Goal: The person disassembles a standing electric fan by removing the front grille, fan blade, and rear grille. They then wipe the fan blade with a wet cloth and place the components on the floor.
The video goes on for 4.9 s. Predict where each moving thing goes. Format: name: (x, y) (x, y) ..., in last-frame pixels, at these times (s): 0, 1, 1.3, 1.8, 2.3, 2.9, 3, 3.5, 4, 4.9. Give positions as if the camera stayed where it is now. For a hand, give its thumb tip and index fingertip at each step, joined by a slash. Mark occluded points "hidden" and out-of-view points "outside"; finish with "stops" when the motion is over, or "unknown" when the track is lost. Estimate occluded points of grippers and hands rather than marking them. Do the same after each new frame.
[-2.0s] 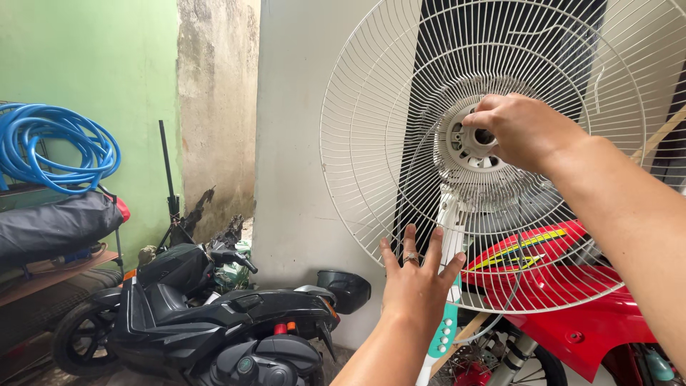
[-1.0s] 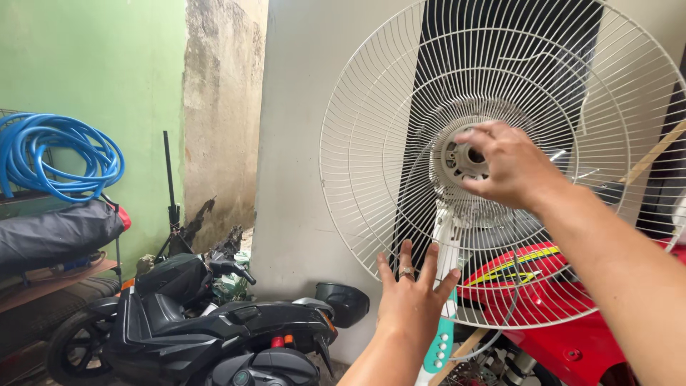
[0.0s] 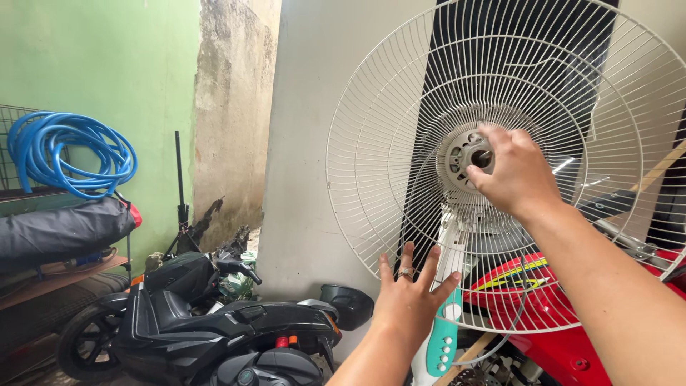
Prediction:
left hand: (424, 304)/(457, 274) (359, 196)/(328, 141) (350, 212)/(318, 161) (346, 214)/(317, 164) (347, 209)/(318, 158) (347, 208)/(319, 159) (347, 206)/(319, 156) (347, 204)/(317, 154) (345, 206)/(317, 154) (350, 208)/(320, 161)
right hand: (467, 168)/(482, 126) (466, 172)/(487, 144) (473, 177)/(476, 149) (458, 167)/(489, 144) (485, 174)/(462, 160) (459, 165)/(482, 140) (461, 165)/(482, 142) (473, 182)/(464, 149) (457, 161)/(473, 147) (468, 171)/(490, 147)

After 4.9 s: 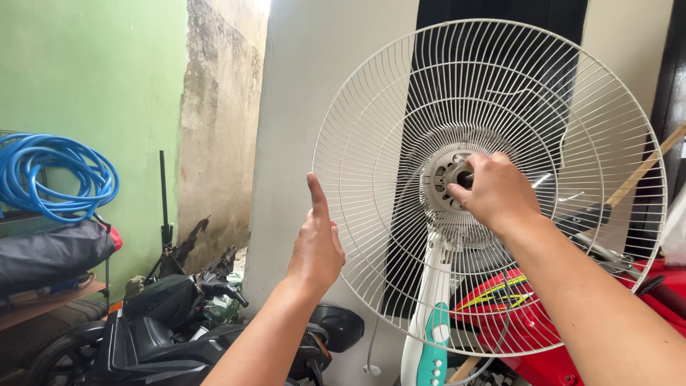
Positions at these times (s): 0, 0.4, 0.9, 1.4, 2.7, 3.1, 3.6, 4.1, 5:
right hand: (449, 190)/(469, 167) (466, 194)/(447, 180) (450, 189)/(474, 169) (445, 204)/(447, 158) (451, 203)/(445, 186) (441, 186)/(456, 158) (467, 189)/(444, 176) (443, 194)/(475, 170) (458, 202)/(455, 161)

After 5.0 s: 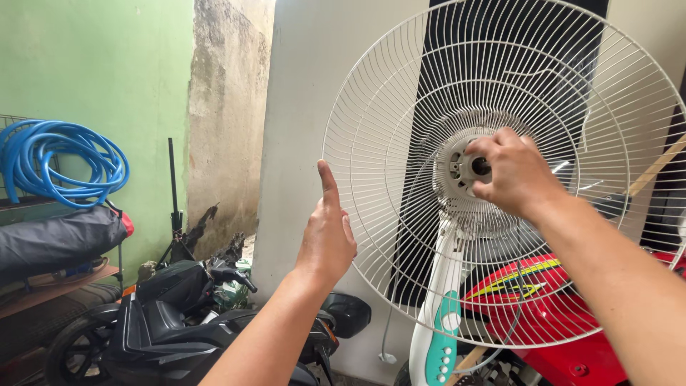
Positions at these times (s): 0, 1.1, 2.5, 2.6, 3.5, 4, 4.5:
white plastic lobed lock nut: (480, 166) (470, 170) (470, 171) (468, 168) outside outside outside
left hand: (344, 214)/(312, 164) (346, 217)/(314, 163) (341, 215)/(314, 178) (340, 212)/(311, 184) (341, 223)/(338, 211) (356, 247)/(339, 240) (402, 375)/(374, 339)
right hand: (474, 191)/(471, 149) (481, 183)/(453, 168) (475, 181)/(460, 175) (482, 184)/(459, 162) (668, 362)/outside outside outside

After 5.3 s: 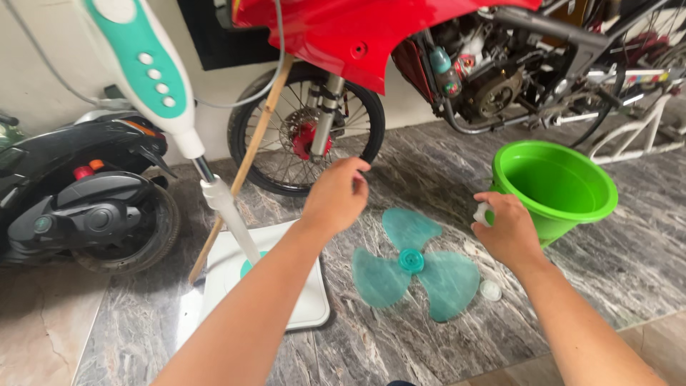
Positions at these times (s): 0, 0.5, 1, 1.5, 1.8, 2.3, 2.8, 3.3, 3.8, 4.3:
white plastic lobed lock nut: (483, 213) (497, 242) (501, 284) (494, 315) (490, 316) (487, 323) (484, 331) (480, 341) stops
left hand: (361, 183)/(364, 169) (434, 232)/(435, 219) (447, 279)/(439, 258) (444, 296)/(436, 280) (443, 303)/(436, 291) (430, 302)/(425, 289) (423, 276)/(413, 273) (403, 260)/(389, 262) (383, 244)/(367, 238) (329, 217)/(321, 209)
right hand: (475, 226)/(478, 197) (488, 253)/(493, 228) (489, 291)/(500, 275) (480, 315)/(496, 306) (476, 317)/(493, 309) (484, 321)/(499, 303) (462, 289)/(472, 265) (446, 272)/(441, 247) (440, 244)/(434, 218) (411, 198)/(402, 172)

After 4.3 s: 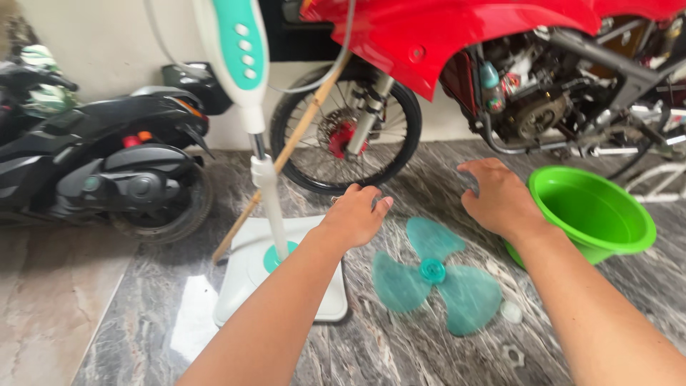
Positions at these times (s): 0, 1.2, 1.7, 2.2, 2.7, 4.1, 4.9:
left hand: (388, 200)/(377, 194) (191, 13)/(177, 1) outside outside outside outside (280, 45)/outside
right hand: (469, 194)/(462, 168) outside outside outside outside outside outside/(684, 76)

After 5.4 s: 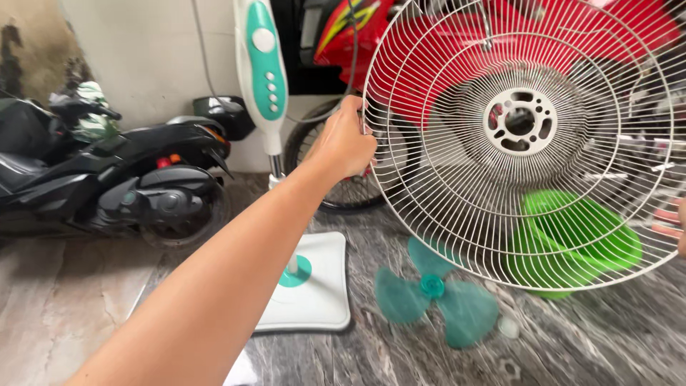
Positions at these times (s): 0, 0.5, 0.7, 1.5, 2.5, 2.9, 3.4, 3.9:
white wire rear fan grille: (520, 122) (554, 176) (578, 202) (602, 335) outside outside outside outside
left hand: (364, 138)/(365, 106) (400, 168)/(405, 147) (420, 186)/(424, 159) (468, 287)/(474, 264) (469, 366)/(465, 349) (459, 383)/(458, 372) (448, 366)/(445, 347) (490, 373)/(477, 352)
right hand: (672, 197)/(668, 198) outside outside outside outside outside outside outside

